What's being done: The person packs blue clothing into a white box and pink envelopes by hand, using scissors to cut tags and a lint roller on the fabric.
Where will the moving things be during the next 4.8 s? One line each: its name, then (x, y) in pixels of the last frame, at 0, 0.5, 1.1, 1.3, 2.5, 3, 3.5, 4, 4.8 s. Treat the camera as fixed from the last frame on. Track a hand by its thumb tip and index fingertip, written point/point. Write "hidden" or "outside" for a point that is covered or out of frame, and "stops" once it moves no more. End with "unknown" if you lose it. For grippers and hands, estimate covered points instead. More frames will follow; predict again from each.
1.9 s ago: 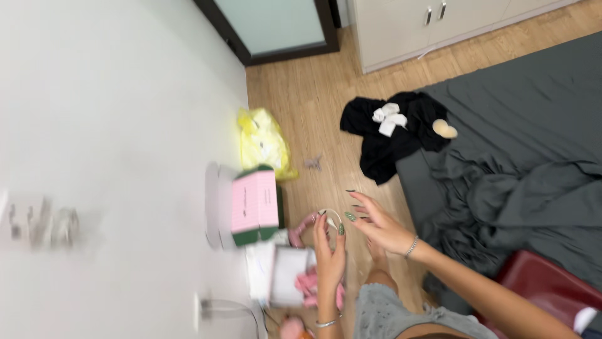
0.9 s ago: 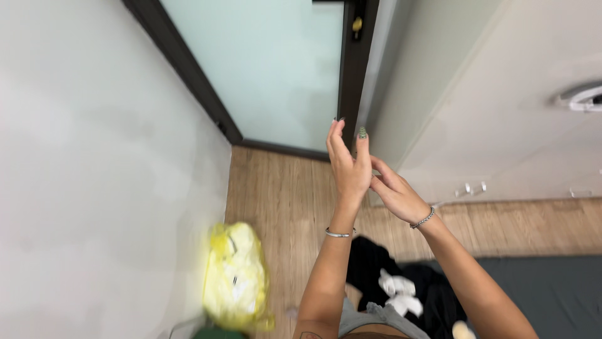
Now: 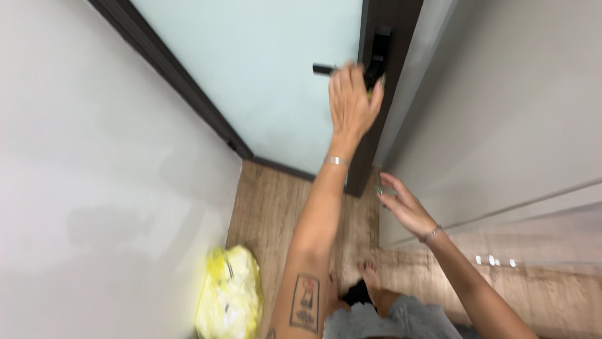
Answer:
dark-framed frosted glass door: (275, 80) (269, 90) (98, 194) (95, 178) (158, 131) stops
round cream foam bra pad: hidden hidden hidden hidden hidden hidden (242, 29) (245, 39) outside
left hand: (380, 82)/(363, 70) (337, 122)/(330, 120) (145, 326)/(147, 312) (171, 285)/(177, 274) (236, 9)/(232, 10) (239, 36)/(238, 40) (235, 20)/(238, 29) (240, 31)/(240, 38) outside
right hand: (381, 196)/(381, 178) (375, 219)/(374, 201) (297, 196)/(296, 182) (285, 169)/(283, 159) (254, 10)/(255, 5) outside outside outside outside

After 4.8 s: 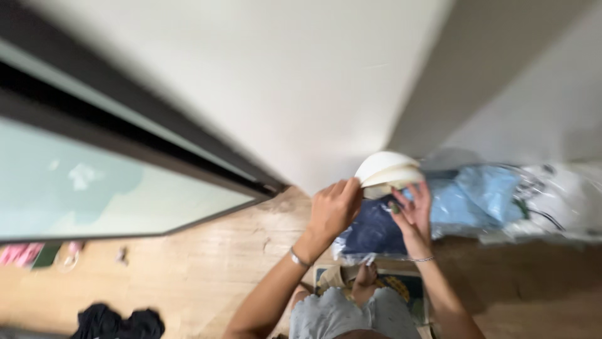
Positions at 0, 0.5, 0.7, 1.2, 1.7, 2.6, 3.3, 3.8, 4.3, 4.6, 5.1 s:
dark-framed frosted glass door: (85, 188) (85, 188) (85, 188) (69, 208) (100, 240) hidden hidden hidden hidden hidden hidden
round cream foam bra pad: (389, 177) (146, 290) (90, 328) outside outside outside outside outside outside outside outside
round cream foam bra pad: (387, 163) (131, 281) (68, 318) outside hidden hidden outside outside outside outside outside
left hand: (358, 193)/(355, 190) (123, 318)/(108, 315) outside/(40, 335) outside outside outside outside outside outside outside outside
right hand: (389, 212)/(412, 182) (161, 275)/(156, 265) (92, 313)/(94, 302) outside outside outside outside outside outside outside outside

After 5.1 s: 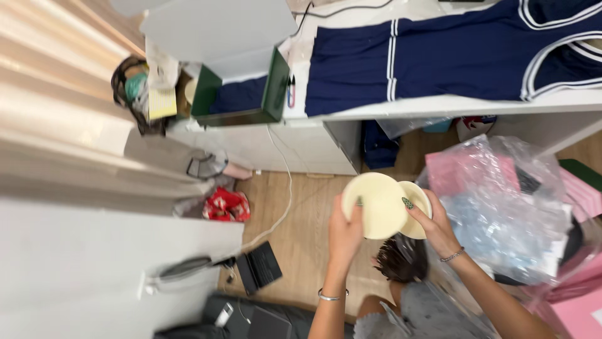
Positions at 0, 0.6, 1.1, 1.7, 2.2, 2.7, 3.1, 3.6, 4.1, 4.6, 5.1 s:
round cream foam bra pad: (374, 205) (352, 67) (340, 71) stops
round cream foam bra pad: (413, 209) (366, 120) (407, 79) (529, 6) (521, 31) (511, 56) (497, 86) (457, 96) (461, 95) (460, 58) (441, 92)
navy dress with white trim: (451, 57) (451, 57) (451, 57) (451, 57) (451, 57) (451, 57) (443, 69) (428, 51) (421, 53) (424, 52) (427, 52)
left hand: (357, 207)/(354, 195) (336, 72)/(333, 68) (398, 70)/(406, 54) outside (485, 43)/(522, 21) (500, 60)/(536, 30) (489, 77)/(503, 80) (447, 90)/(457, 91) (449, 92)/(459, 90) (452, 58)/(462, 56) (454, 87)/(456, 94)
right hand: (410, 209)/(409, 194) (374, 120)/(381, 113) (426, 84)/(418, 77) (519, 21)/(518, 17) (526, 45)/(513, 39) (535, 61)/(553, 52) (522, 94)/(543, 103) (514, 80)/(536, 76) (500, 102)/(512, 97) (491, 80)/(494, 79) (481, 91)/(516, 97)

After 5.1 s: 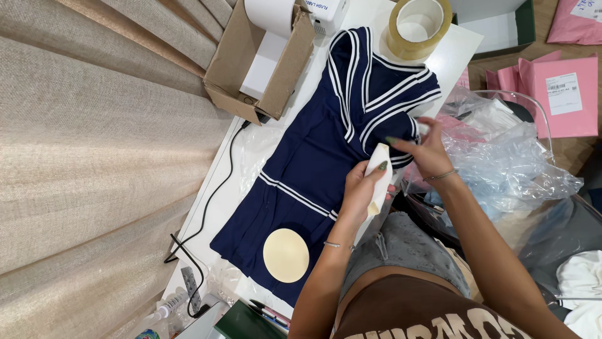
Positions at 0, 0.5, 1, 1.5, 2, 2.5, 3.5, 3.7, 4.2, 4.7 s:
round cream foam bra pad: (378, 178) (378, 188) (387, 175) (398, 163) (395, 160) (390, 166) (382, 157) (385, 153) (388, 152) hidden
left hand: (384, 167)/(386, 164) (384, 176)/(385, 172) (390, 163)/(382, 153) (401, 158)/(391, 158) (394, 150)/(393, 152) (387, 152)/(390, 146) (393, 149)/(382, 151) (387, 150)/(379, 156) (385, 152)/(381, 148) (389, 146)/(388, 138)
right hand: (397, 142)/(417, 117) (402, 149)/(397, 139) (404, 148)/(402, 140) (405, 136)/(397, 133) (415, 142)/(405, 137) (418, 146)/(404, 143) (382, 147)/(385, 142) (400, 150)/(400, 139) (410, 146)/(409, 139) (420, 149)/(407, 144)

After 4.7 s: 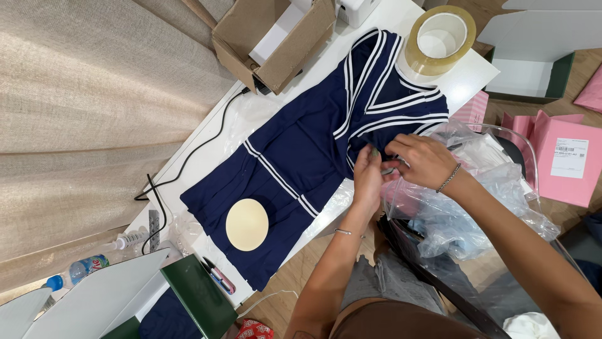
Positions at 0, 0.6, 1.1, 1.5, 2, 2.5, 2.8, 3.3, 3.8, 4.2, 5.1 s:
round cream foam bra pad: (246, 224) (246, 224) (254, 223) (260, 166) (335, 113) (327, 105) (330, 109) (328, 124) (331, 99) (288, 109) (293, 143)
navy dress with white trim: (303, 149) (305, 148) (312, 147) (316, 154) (311, 154) (311, 154) (311, 154) (311, 154) (319, 148) (320, 158) (317, 155)
left hand: (376, 152)/(378, 145) (344, 183)/(342, 167) (247, 217)/(231, 211) (243, 157)/(239, 146) (312, 118)/(315, 92) (313, 115)/(313, 88) (308, 126)/(319, 106) (314, 120)/(312, 104) (341, 101)/(355, 75) (306, 115)/(301, 109) (304, 140)/(302, 112)
right hand: (402, 163)/(391, 154) (388, 153)/(377, 123) (369, 147)/(369, 115) (347, 146)/(344, 117) (327, 130)/(327, 123) (335, 114)/(326, 105) (334, 116)/(325, 114) (336, 116)/(326, 116) (363, 90)/(360, 80) (345, 96)/(355, 85) (331, 94)/(327, 77)

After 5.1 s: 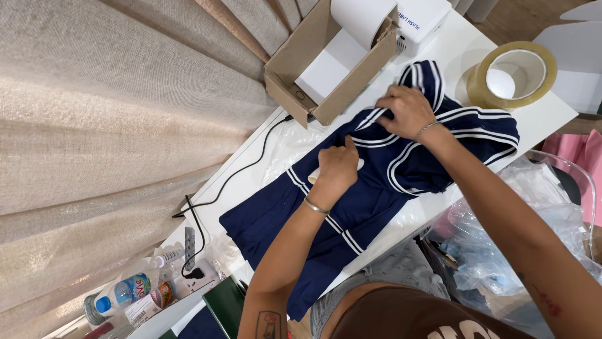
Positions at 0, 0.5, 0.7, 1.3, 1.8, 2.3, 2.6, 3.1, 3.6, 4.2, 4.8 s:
round cream foam bra pad: (336, 170) (334, 180) (330, 175) (329, 178) (331, 184) (339, 183) (344, 183) (352, 176) (351, 169) (346, 162) (352, 152)
navy dress with white trim: (362, 186) (353, 196) (352, 196) (347, 205) (350, 208) (348, 209) (354, 209) (353, 207) (348, 202) stops
left hand: (347, 168)/(345, 138) (338, 187)/(330, 150) (339, 176)/(337, 160) (340, 172)/(345, 164) (344, 178)/(346, 169) (354, 161)/(351, 161) (349, 161)/(341, 159) (355, 175)/(356, 156) (353, 166)/(358, 148) (354, 164)/(353, 153) (356, 161)/(356, 152)
right hand: (382, 125)/(379, 108) (363, 129)/(364, 135) (361, 127)/(363, 136) (361, 153)/(371, 146) (373, 157)/(371, 150) (369, 177)/(363, 171) (360, 185)/(361, 176) (367, 161)/(372, 164) (368, 161)/(370, 158) (363, 171)/(363, 168) (365, 157)/(367, 157)

